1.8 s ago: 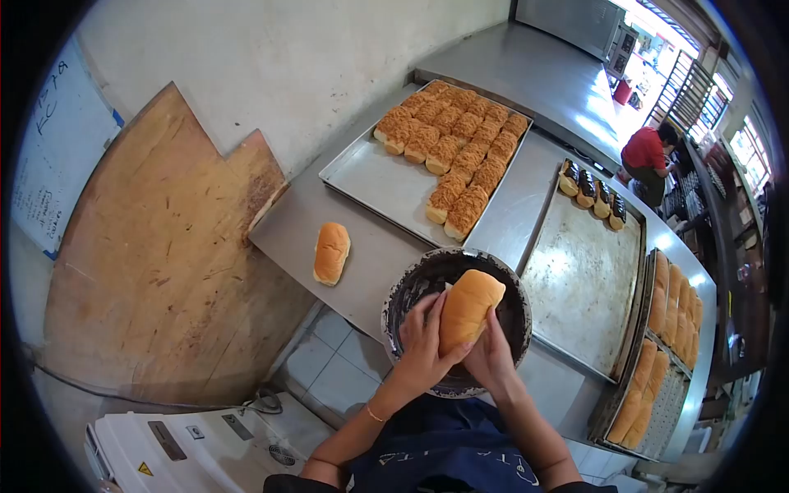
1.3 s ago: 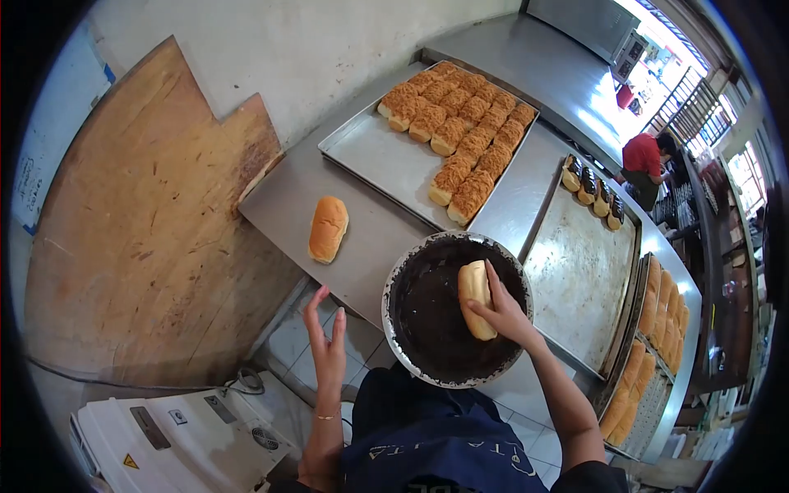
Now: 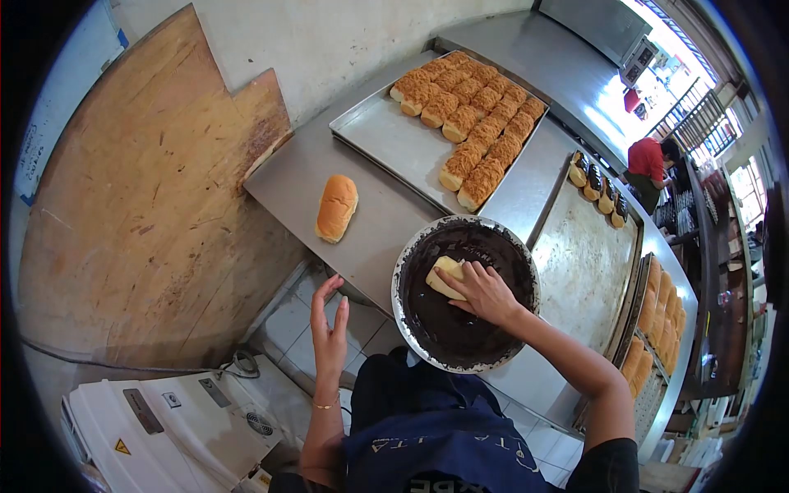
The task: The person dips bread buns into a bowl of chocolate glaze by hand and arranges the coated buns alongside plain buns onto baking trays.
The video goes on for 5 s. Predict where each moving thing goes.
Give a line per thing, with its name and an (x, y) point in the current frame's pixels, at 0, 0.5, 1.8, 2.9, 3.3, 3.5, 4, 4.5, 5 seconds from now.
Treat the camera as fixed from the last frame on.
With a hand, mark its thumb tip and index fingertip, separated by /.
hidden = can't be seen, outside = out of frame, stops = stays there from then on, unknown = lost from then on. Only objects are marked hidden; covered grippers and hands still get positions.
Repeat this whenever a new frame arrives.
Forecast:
oblong bread bun: (450, 280) (445, 283) (506, 301) (462, 283) (465, 270) (473, 265) (474, 288) (494, 274) (621, 259)
left hand: (345, 300)/(338, 280) (348, 300)/(341, 280) (337, 305)/(330, 284) (346, 299)/(341, 279) (348, 296)/(343, 276) (353, 294)/(352, 275) (388, 290)/(389, 268) (436, 270)/(439, 245) (600, 226)/(606, 225)
right hand: (453, 302)/(443, 264) (443, 304)/(436, 268) (507, 280)/(495, 301) (476, 299)/(458, 278) (470, 296)/(460, 272) (477, 286)/(465, 261) (475, 285)/(469, 261) (502, 271)/(476, 273) (653, 316)/(636, 288)

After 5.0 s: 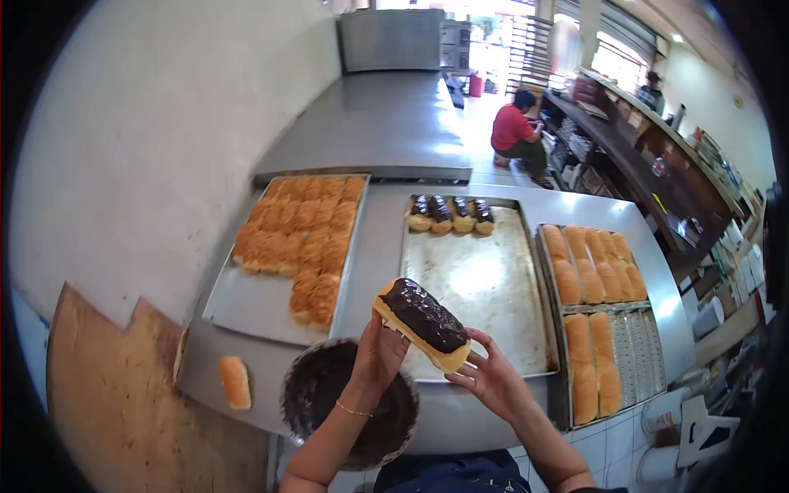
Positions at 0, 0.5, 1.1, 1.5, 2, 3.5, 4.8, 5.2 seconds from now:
oblong bread bun: (422, 323) (516, 261) (507, 225) (500, 216) stops
oblong bread bun: (234, 382) (234, 382) (234, 382) (234, 382) (234, 382) (234, 382) (256, 414) (363, 418)
left hand: (377, 312)/(398, 296) (490, 246)/(501, 248) (484, 238)/(490, 238) (489, 232)/(479, 232) (489, 234)/(478, 233) (400, 269)/(382, 255) (249, 431)/(245, 410) (350, 434)/(329, 401)
right hand: (494, 351)/(468, 328) (515, 283)/(533, 277) (506, 240)/(521, 237) (498, 230)/(513, 227) (497, 233)/(514, 230) (497, 233)/(521, 221) (330, 425)/(319, 398) (382, 402)/(350, 402)

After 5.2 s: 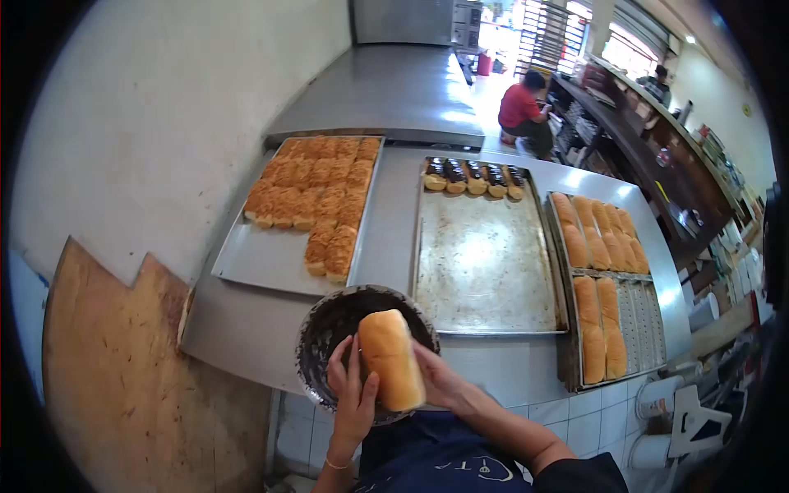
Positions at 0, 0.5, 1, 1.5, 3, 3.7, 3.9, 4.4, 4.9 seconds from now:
oblong bread bun: (391, 359) (395, 347) (362, 345) (354, 353) (372, 353) (413, 336) (413, 342) (385, 343) (362, 355)
left hand: (379, 374)/(356, 342) (258, 395)/(240, 381) (253, 415)/(235, 403) (247, 412)/(232, 401) (252, 407)/(242, 396) (252, 415)/(242, 405) (254, 415)/(244, 406) (259, 417)/(250, 406) (262, 411)/(253, 398)
right hand: (411, 341)/(376, 345) (385, 330)/(375, 324) (358, 362)/(337, 335) (353, 369)/(328, 341) (356, 365)/(340, 343) (394, 342)/(388, 352) (393, 345)/(386, 355) (370, 358)/(348, 337) (370, 363)/(337, 362)

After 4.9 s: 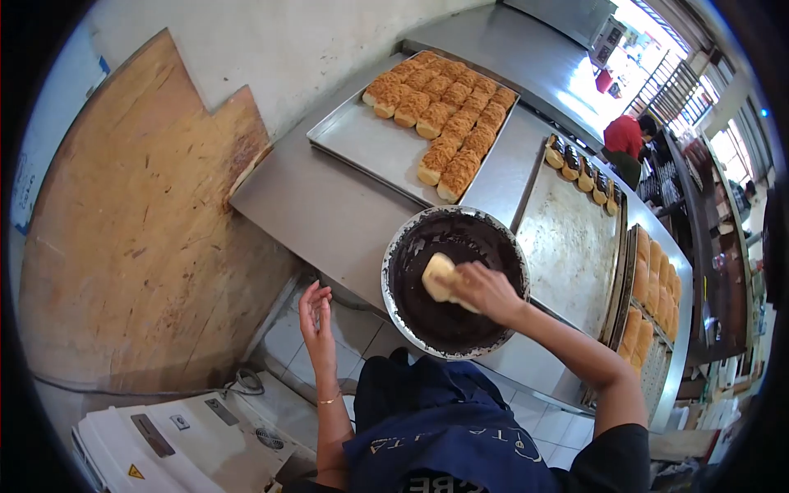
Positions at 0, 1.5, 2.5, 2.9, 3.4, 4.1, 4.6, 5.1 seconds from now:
oblong bread bun: (446, 281) (453, 262) (485, 254) (604, 264) (653, 260) (622, 242) (613, 251) (614, 249)
right hand: (463, 291)/(436, 276) (463, 278)/(446, 255) (496, 247)/(469, 250) (616, 274)/(606, 261) (675, 291)/(656, 266) (621, 256)/(631, 260) (605, 264)/(616, 272) (605, 262)/(617, 271)

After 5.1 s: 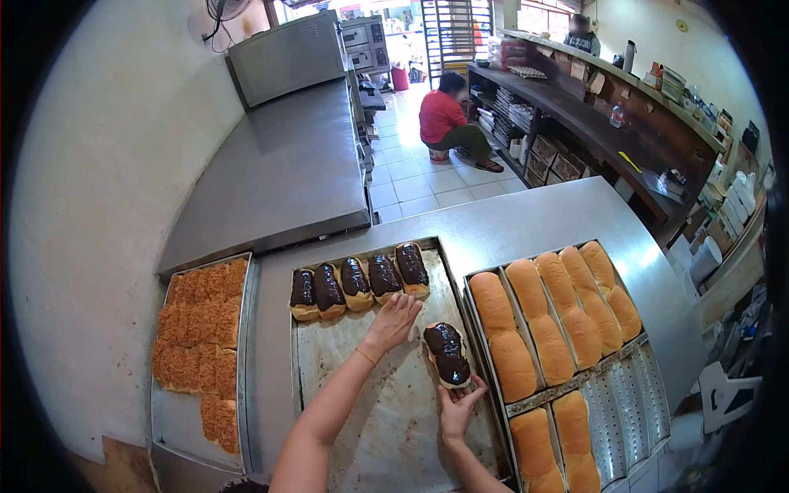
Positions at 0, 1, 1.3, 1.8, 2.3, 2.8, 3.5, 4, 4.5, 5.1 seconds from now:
oblong bread bun: (446, 354) (443, 302) (444, 300) (444, 297) (440, 263) (437, 266) stops
right hand: (440, 388)/(471, 375) (435, 330)/(460, 320) (436, 326)/(462, 317) (438, 319)/(460, 313) (439, 281)/(457, 276) (438, 288)/(457, 282) (438, 299)/(455, 290) (442, 309)/(458, 296) (433, 306)/(455, 289) (433, 296)/(457, 286)

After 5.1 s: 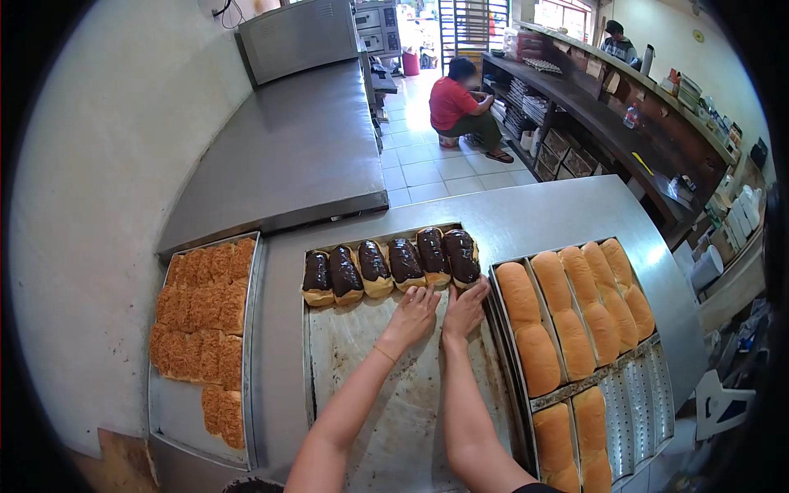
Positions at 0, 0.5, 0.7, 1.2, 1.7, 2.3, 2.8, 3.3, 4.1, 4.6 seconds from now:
oblong bread bun: (461, 258) (461, 258) (462, 260) (468, 282) (469, 290) (468, 290) (468, 293) stops
right hand: (457, 285)/(483, 275) (458, 281)/(484, 274) (459, 284)/(482, 280) (466, 308)/(487, 304) (466, 320)/(486, 315) (465, 324)/(485, 311) (467, 325)/(485, 313) (467, 325)/(488, 319) (468, 333)/(488, 324) (471, 330)/(497, 323)

